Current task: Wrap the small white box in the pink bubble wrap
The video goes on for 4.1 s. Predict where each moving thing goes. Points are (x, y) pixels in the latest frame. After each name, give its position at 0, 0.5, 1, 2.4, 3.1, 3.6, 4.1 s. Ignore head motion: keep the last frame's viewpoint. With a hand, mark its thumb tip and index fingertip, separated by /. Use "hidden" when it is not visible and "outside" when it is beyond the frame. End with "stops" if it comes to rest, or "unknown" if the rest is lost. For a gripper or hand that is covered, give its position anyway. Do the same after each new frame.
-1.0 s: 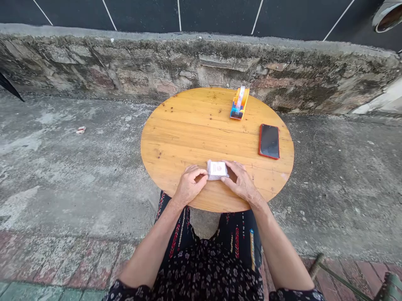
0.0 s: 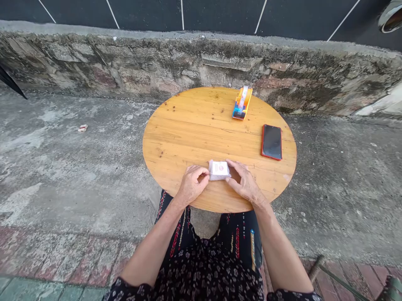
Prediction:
right hand: (227, 178)/(225, 160) (228, 178)/(225, 160) (227, 178)/(225, 161) (231, 178)/(230, 177) (230, 179)/(231, 178) (228, 178)/(230, 179) (232, 179)/(233, 185)

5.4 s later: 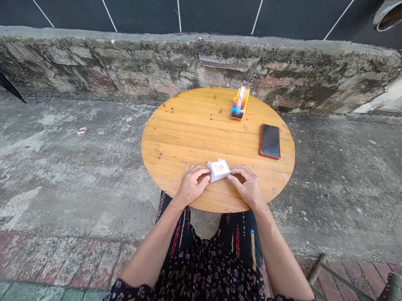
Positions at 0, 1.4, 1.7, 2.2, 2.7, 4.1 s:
right hand: (229, 176)/(230, 175) (229, 178)/(230, 180) (232, 178)/(230, 179) (232, 179)/(230, 180) (231, 179)/(226, 178) (238, 179)/(240, 164)

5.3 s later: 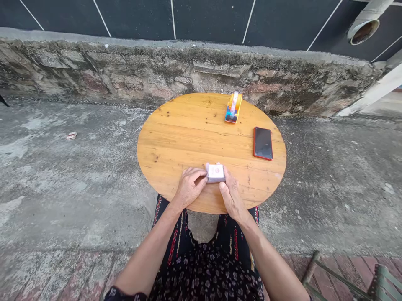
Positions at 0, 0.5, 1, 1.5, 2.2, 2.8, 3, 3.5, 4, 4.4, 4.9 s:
right hand: (220, 184)/(223, 165) (222, 189)/(224, 171) (223, 185)/(227, 167) (222, 183)/(223, 166) (226, 184)/(231, 167) (219, 185)/(222, 166) (224, 184)/(223, 168) (228, 183)/(229, 168) (228, 183)/(228, 168) (226, 183)/(226, 168) (219, 186)/(223, 167)

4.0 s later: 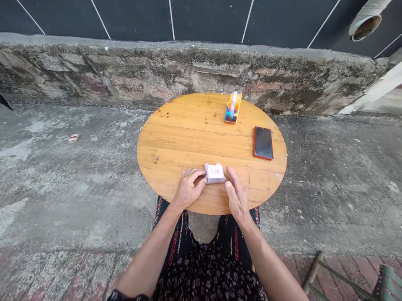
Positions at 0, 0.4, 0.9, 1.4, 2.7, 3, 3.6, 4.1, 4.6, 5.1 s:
left hand: (206, 179)/(208, 175) (206, 179)/(207, 173) (206, 178)/(208, 172) (205, 178)/(208, 173) (203, 178)/(207, 173) (203, 177)/(208, 172) (205, 179)/(207, 166) (207, 179)/(209, 168) (206, 179)/(208, 172) (206, 179)/(207, 172)
right hand: (228, 183)/(228, 168) (226, 184)/(226, 168) (219, 187)/(223, 168) (224, 186)/(222, 174) (224, 187)/(221, 180) (223, 187)/(220, 179) (226, 186)/(223, 179) (223, 186)/(220, 178) (226, 186)/(224, 179) (226, 186)/(222, 181)

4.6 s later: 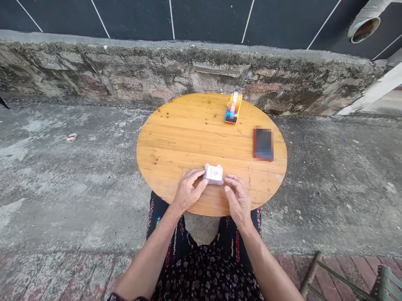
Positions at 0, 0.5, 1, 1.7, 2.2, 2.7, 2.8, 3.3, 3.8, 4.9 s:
left hand: (207, 180)/(208, 173) (207, 180)/(207, 174) (205, 179)/(206, 171) (205, 172)/(208, 167) (207, 171)/(210, 169) (207, 172)/(210, 170) (207, 172)/(210, 170) (207, 172)/(210, 170) (207, 172)/(210, 170) (209, 180)/(210, 173)
right hand: (227, 187)/(224, 180) (227, 187)/(223, 182) (228, 187)/(224, 181) (221, 167)/(218, 164) (218, 170)/(215, 166) (217, 166)/(214, 167) (217, 166)/(215, 167) (216, 171)/(215, 167) (217, 166)/(216, 168) (222, 156)/(221, 159)

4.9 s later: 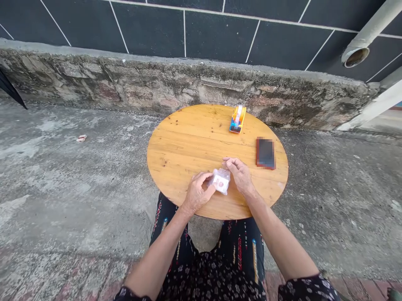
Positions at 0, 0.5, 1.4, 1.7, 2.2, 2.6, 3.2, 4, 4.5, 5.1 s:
small white box: (220, 183) (217, 185) (217, 193) stops
pink bubble wrap: (220, 181) (219, 179) (221, 181) (221, 180) (222, 180) (222, 179) (222, 177) (226, 182) (226, 183) (229, 184)
left hand: (215, 184)/(215, 177) (212, 190)/(212, 175) (217, 193)/(217, 181) (216, 192)/(216, 181) (214, 190)/(215, 183) (212, 190)/(215, 183) (211, 187)/(213, 182) stops
right hand: (228, 162)/(226, 164) (228, 159)/(226, 163) (233, 149)/(232, 154) (234, 151)/(233, 154) (240, 150)/(239, 152) (246, 165)/(245, 162) (225, 183)/(229, 182) (239, 183)/(239, 188) (238, 179)/(237, 172) (245, 170)/(242, 170)

